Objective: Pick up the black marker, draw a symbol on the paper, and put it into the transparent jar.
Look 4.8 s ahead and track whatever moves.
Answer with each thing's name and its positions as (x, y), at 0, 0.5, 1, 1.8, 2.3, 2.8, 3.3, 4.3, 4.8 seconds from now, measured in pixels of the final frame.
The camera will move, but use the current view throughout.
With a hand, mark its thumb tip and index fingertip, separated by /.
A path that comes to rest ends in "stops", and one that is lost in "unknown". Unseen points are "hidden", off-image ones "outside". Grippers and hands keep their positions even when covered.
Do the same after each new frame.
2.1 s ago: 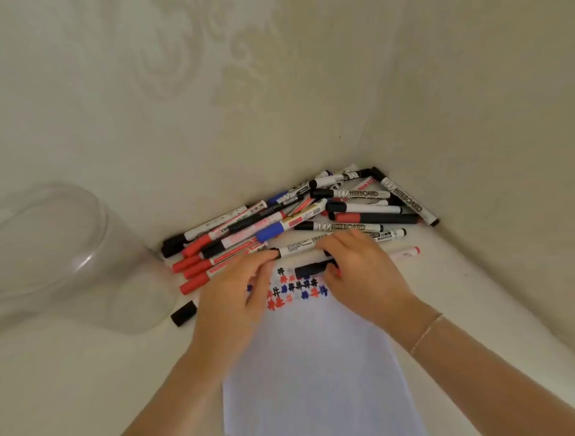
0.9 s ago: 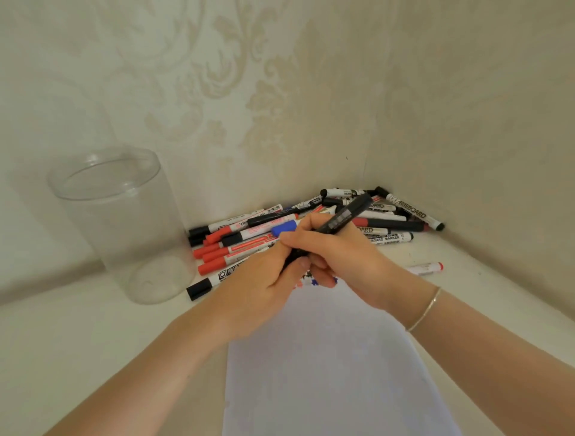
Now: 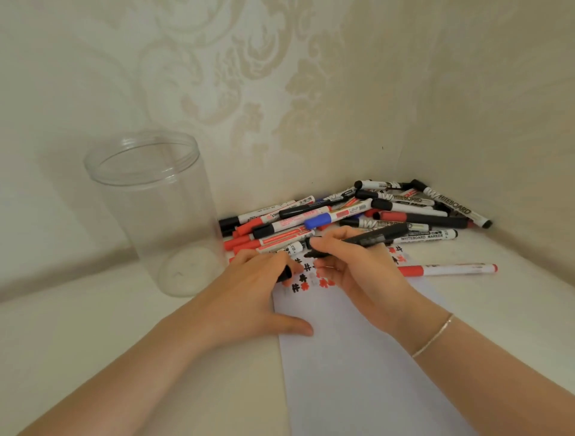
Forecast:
thick black marker: (358, 241) (325, 257) (323, 259) (325, 258) (351, 228) (327, 239) (297, 237) (287, 252) (259, 195)
white sheet of paper: (382, 351) (360, 324) stops
left hand: (319, 332)/(305, 271) (302, 335)/(286, 280) (301, 333)/(291, 275) (300, 337)/(293, 274) (297, 282)/(281, 266) (285, 266)/(283, 268) (276, 253)/(288, 255) (250, 233)/(258, 288) (248, 190)/(218, 176)
right hand: (309, 241)/(315, 244) (298, 262)/(308, 273) (297, 264)/(306, 272) (297, 263)/(304, 274) (316, 207)/(316, 221) (306, 219)/(308, 240) (282, 213)/(277, 238) (288, 228)/(306, 246) (282, 169)/(294, 181)

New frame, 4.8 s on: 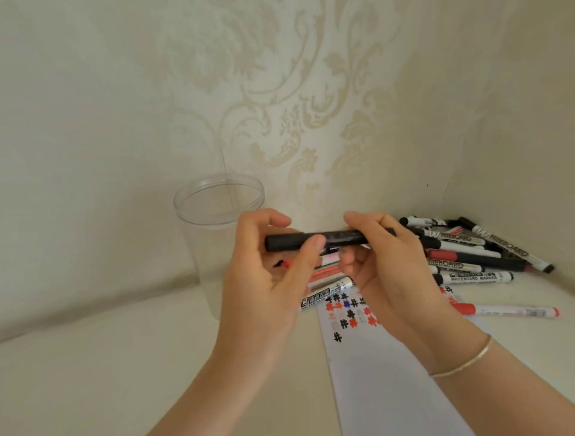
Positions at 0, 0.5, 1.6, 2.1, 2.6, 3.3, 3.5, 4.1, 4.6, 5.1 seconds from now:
thick black marker: (328, 239) (217, 167) (232, 272) stops
thin black marker: hidden hidden hidden hidden (344, 222) (345, 227) (330, 225) (366, 220) (357, 227) (395, 245)
left hand: (320, 235)/(294, 222) (206, 136)/(210, 113) (247, 206)/(252, 220) (322, 224)/(343, 198) (339, 249)/(329, 219) (317, 226)/(314, 191) (315, 236)/(325, 192) (349, 231)/(357, 235) (357, 236)/(349, 270) (350, 287)/(340, 284)
right hand: (343, 213)/(354, 224) (295, 193)/(284, 180) (311, 258)/(298, 248) (320, 252)/(307, 240) (329, 205)/(320, 199) (328, 192)/(318, 195) (317, 230)/(303, 233) (323, 214)/(336, 232) (319, 223)/(342, 240) (360, 228)/(370, 245)

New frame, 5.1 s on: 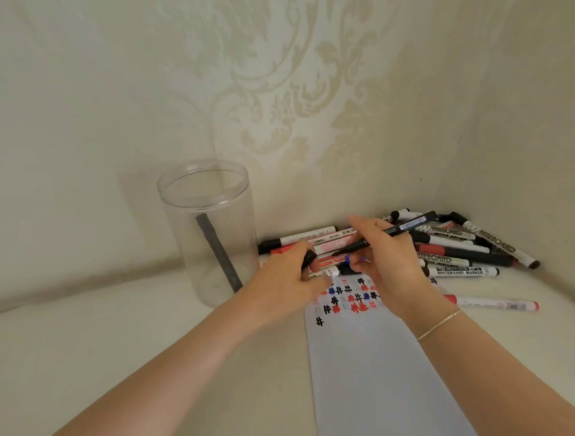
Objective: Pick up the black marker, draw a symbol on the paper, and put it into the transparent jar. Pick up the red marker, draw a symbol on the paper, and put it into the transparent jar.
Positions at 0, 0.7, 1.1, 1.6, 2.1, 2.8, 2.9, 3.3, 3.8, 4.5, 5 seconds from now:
thin black marker: (382, 235) (364, 279) (363, 279) (363, 280) (360, 279) (357, 271) (357, 272) (338, 278) (329, 239) (152, 111) (224, 231)
left hand: (333, 273)/(323, 269) (333, 336)/(318, 300) (334, 336)/(317, 301) (333, 335)/(318, 299) (333, 336)/(318, 300) (316, 305)/(311, 305) (315, 305)/(312, 305) (319, 286)/(322, 306) (297, 231)/(308, 268) (172, 72)/(160, 72) (243, 201)/(237, 207)
right hand: (347, 216)/(355, 232) (333, 286)/(340, 296) (334, 286)/(341, 297) (332, 286)/(341, 297) (333, 287)/(342, 298) (336, 251)/(337, 269) (333, 254)/(338, 272) (335, 248)/(326, 276) (321, 221)/(322, 249) (272, 137)/(280, 149) (287, 241)/(278, 234)

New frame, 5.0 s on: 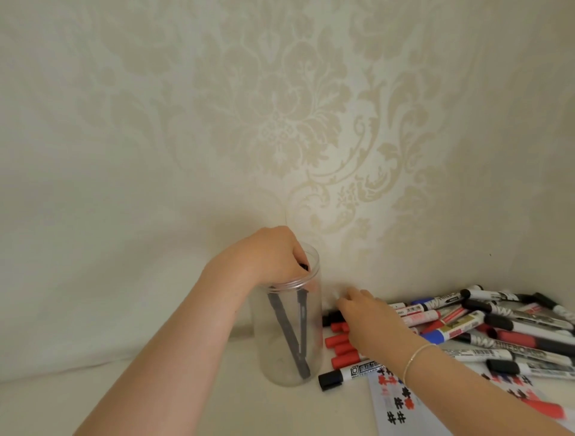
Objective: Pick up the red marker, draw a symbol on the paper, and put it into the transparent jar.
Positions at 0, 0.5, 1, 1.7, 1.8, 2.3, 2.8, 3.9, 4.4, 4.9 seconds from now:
thin black marker: (303, 315) (301, 340) stops
red-capped marker: (346, 325) (366, 312) (445, 346) (471, 320) (462, 326) (476, 327) (504, 386) (446, 388) stops
left hand: (313, 281)/(307, 286) (309, 267)/(303, 281) (372, 314)/(383, 271) (419, 343)/(413, 361) (424, 353)/(425, 358) (443, 338)/(445, 337) (399, 412)/(401, 383) outside/(406, 382) stops
right hand: (349, 316)/(339, 308) (346, 308)/(334, 306) (377, 313)/(383, 287) (403, 298)/(414, 317) (397, 309)/(420, 324) (410, 303)/(428, 321) (414, 351)/(436, 360) (416, 377)/(429, 388) (415, 376)/(434, 394) (417, 374)/(431, 388)

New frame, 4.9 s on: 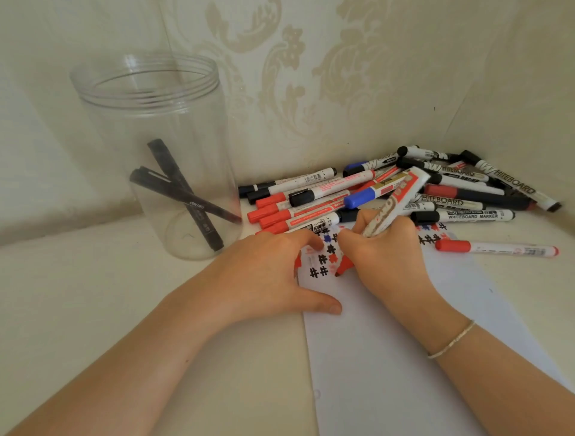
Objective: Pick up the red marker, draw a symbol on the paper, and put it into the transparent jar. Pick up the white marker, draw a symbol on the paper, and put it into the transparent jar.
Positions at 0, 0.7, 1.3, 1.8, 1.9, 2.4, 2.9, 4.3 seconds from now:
red-capped marker: (384, 220) (379, 226) (364, 231) (337, 234) (331, 234) (306, 91) (142, 17) (196, 187)
white marker with black cap: (292, 184) (292, 184) (292, 184) (292, 184) (292, 184) (278, 177) (263, 169) hidden
left hand: (349, 306)/(333, 237) (316, 255)/(327, 233) (327, 260)/(338, 238) (297, 211)/(309, 262) (296, 212)/(307, 267) (314, 57)/(288, 48) outside (272, 154)/(269, 140)
right hand: (344, 232)/(357, 241) (347, 206)/(350, 224) (329, 207)/(328, 232) (325, 206)/(336, 231) (320, 208)/(332, 236) (313, 72)/(312, 94) (269, 165)/(252, 163) (275, 186)/(262, 164)

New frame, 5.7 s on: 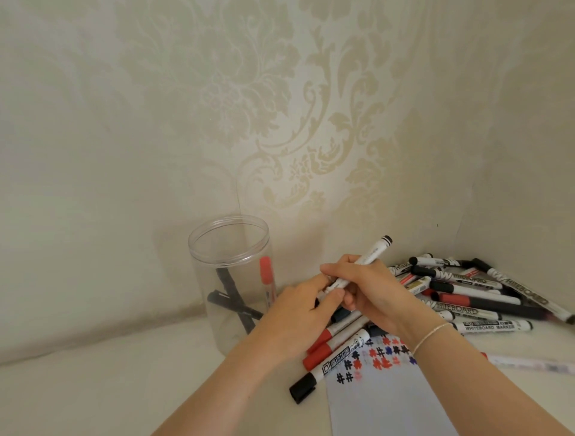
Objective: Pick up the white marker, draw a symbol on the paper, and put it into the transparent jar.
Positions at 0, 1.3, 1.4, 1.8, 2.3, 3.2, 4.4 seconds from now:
white marker with black cap: (358, 268) (409, 334) (411, 333) (410, 332) (409, 331) (421, 333) (378, 261)
left hand: (348, 286)/(353, 293) (370, 402)/(352, 324) (369, 400)/(350, 322) (367, 400)/(347, 331) (364, 402)/(342, 329) (340, 343)/(349, 338) (336, 249)/(340, 273)
right hand: (320, 270)/(340, 278) (375, 339)/(387, 348) (377, 338)/(388, 348) (375, 339)/(387, 348) (373, 341)/(384, 350) (390, 308)/(387, 324) (387, 243)/(402, 246)

